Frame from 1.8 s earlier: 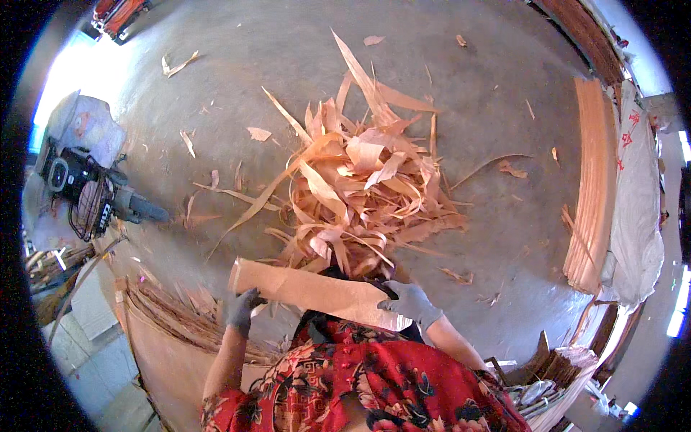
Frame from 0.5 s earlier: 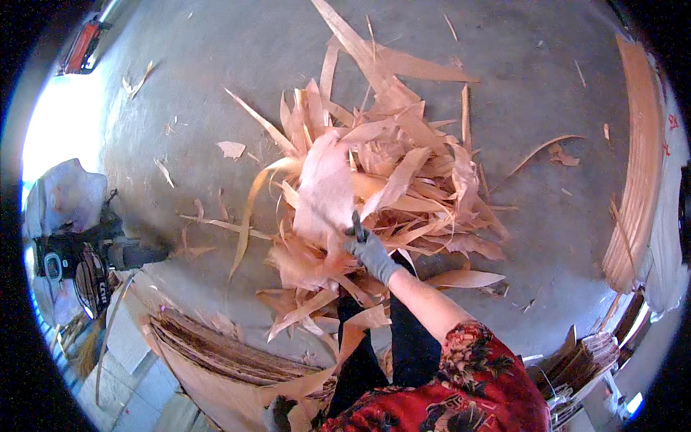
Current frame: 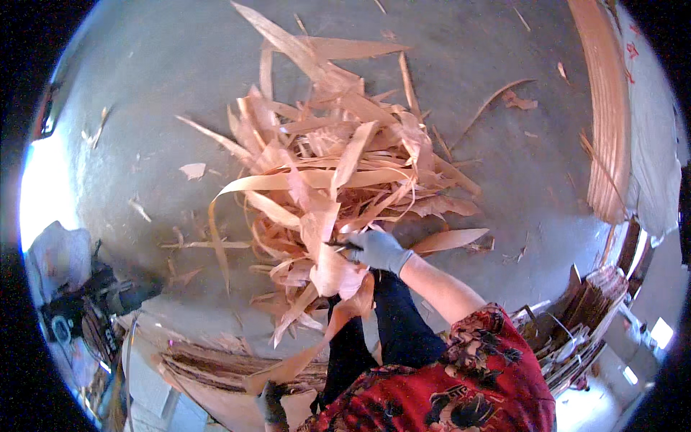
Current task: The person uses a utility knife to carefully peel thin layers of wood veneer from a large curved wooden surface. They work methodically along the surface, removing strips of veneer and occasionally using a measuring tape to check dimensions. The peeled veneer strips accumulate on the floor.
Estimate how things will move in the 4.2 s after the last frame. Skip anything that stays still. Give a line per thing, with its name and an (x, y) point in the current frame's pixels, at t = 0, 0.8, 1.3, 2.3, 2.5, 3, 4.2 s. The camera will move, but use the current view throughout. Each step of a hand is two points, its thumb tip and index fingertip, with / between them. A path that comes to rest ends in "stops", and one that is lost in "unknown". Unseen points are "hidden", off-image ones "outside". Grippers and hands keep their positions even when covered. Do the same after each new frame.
black utility knife: (343, 245) (367, 182) (401, 157) hidden hidden (487, 235) (479, 390)
wide pale veneer strip: (306, 357) (284, 339) (287, 332) (293, 335) (294, 336) (304, 328) outside
long orange veneer strip: hidden hidden hidden hidden hidden (435, 189) (502, 350)
tangled bunch of veneer scraps: (335, 184) (356, 153) (346, 157) (317, 171) (312, 174) (405, 182) (405, 182)
left hand: (267, 382)/(270, 379) (249, 349)/(253, 346) (259, 328)/(262, 328) (274, 338)/(277, 338) (277, 343)/(281, 342) (278, 357)/(280, 354) outside
right hand: (349, 249)/(352, 239) (356, 180)/(356, 173) (397, 166)/(401, 158) (392, 160)/(395, 152) (394, 161)/(395, 158) (480, 225)/(479, 225) (469, 387)/(459, 391)

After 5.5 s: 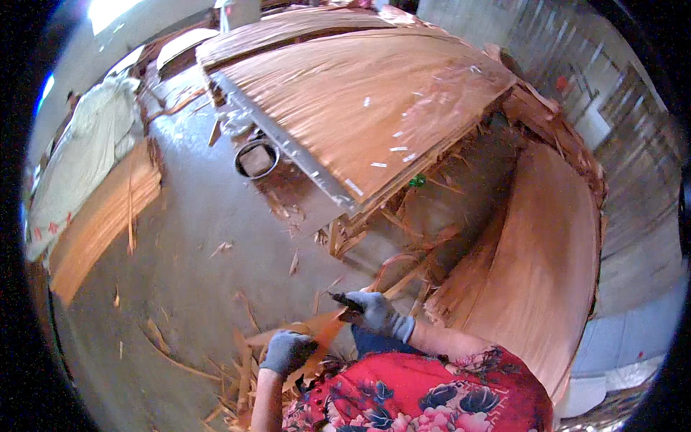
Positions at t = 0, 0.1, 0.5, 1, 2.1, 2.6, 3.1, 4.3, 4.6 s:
black utility knife: (347, 301) (374, 295) (456, 243) (501, 204) (519, 135) (503, 100) (487, 92) (488, 76) (492, 95)
long orange veneer strip: (325, 329) (342, 324) (400, 270) (434, 186) (476, 127) (470, 108) (462, 98) (477, 87) (474, 109)
left hand: (313, 346)/(309, 346) (325, 342)/(322, 341) (351, 288)/(355, 284) (424, 164)/(425, 156) (466, 111)/(465, 110) (455, 101)/(454, 95) (454, 102)/(447, 86) (477, 74)/(470, 78) (472, 102)/(468, 103)
right hand: (342, 319)/(339, 297) (362, 310)/(362, 294) (443, 246)/(443, 243) (490, 204)/(492, 208) (513, 136)/(516, 139) (499, 102)/(498, 103) (484, 94)/(486, 96) (494, 81)/(482, 79) (494, 98)/(489, 97)

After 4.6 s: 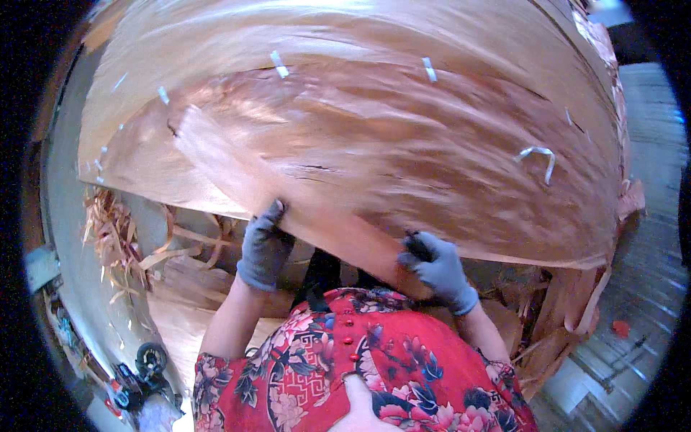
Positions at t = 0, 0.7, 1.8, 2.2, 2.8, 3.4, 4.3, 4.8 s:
black utility knife: (418, 247) (459, 177) (340, 162) (278, 159) (295, 173) (341, 191) (495, 210) (399, 175)
long orange veneer strip: (302, 213) (346, 173) (326, 156) (354, 182) stops
left hand: (269, 200)/(282, 188) (284, 178)/(287, 192) (264, 161)/(246, 133) (258, 162)/(240, 134) (256, 161)/(243, 133) (273, 168)/(227, 133) (258, 169)/(221, 137) (278, 166)/(238, 130)
right hand: (403, 260)/(405, 239) (463, 187)/(469, 180) (332, 169)/(332, 169) (281, 168)/(287, 166) (309, 189)/(312, 180) (359, 202)/(360, 195) (506, 210)/(503, 206) (407, 180)/(406, 173)

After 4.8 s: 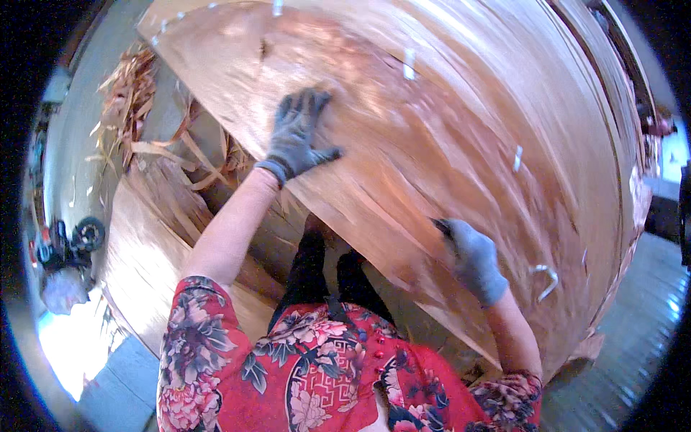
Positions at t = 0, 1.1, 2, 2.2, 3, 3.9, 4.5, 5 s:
black utility knife: (443, 228) (385, 159) (437, 219) (463, 246) (480, 301) (487, 324) (479, 249) (466, 233)
thin curled veneer offcut: hidden hidden hidden hidden hidden (399, 276) (407, 204) (364, 148)
left hand: (339, 150)/(327, 92) (343, 145)/(331, 95) (335, 141)/(336, 103) unknown
right hand: (448, 237)/(449, 230) (401, 175)/(404, 176) (436, 226)/(437, 225) (464, 252)/(464, 251) (476, 311)/(479, 308) (473, 319)/(480, 304) (464, 240)/(468, 245) (446, 231)/(460, 232)

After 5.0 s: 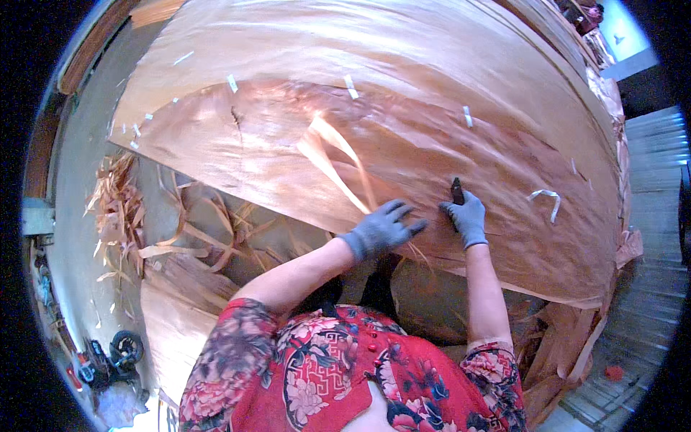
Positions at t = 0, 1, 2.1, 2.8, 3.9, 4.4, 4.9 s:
black utility knife: (457, 194) (452, 189) (437, 187) stops
white tape strip: (550, 194) (550, 194) (543, 193) (582, 244) (506, 240) (524, 267) (489, 270)
left hand: (395, 236)/(417, 223) (404, 196)/(411, 165) (390, 198)/(396, 165) (397, 197)/(403, 165) (504, 211)/(529, 151) (507, 243)/(547, 193) (483, 256)/(505, 211)
right hand: (441, 202)/(454, 199) (441, 195)/(453, 191) (528, 196)/(530, 190) (580, 237)/(577, 234) (514, 257)/(514, 246) (527, 276)/(539, 255) (480, 282)/(470, 278)

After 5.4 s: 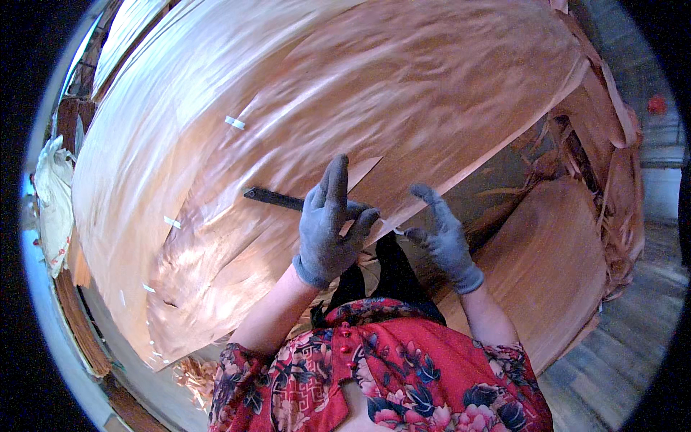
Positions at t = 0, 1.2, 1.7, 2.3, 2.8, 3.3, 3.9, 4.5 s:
white tape strip: (391, 228) (396, 203) (389, 190) (386, 186) (393, 189) (381, 183) (386, 184) (396, 175)
left hand: (364, 212)/(336, 159) (354, 189)/(359, 167) (355, 186)/(364, 166) (358, 191)/(356, 160) (359, 189)/(360, 154) (359, 191)/(365, 159) (355, 191)/(366, 163) (366, 188)/(380, 177)
right hand: (402, 232)/(410, 194) (395, 178)/(389, 183) (372, 155)/(372, 168) (366, 156)/(370, 171) (371, 159)/(380, 175) (383, 192)/(386, 200) (407, 206)/(412, 207) (419, 171)/(421, 174)

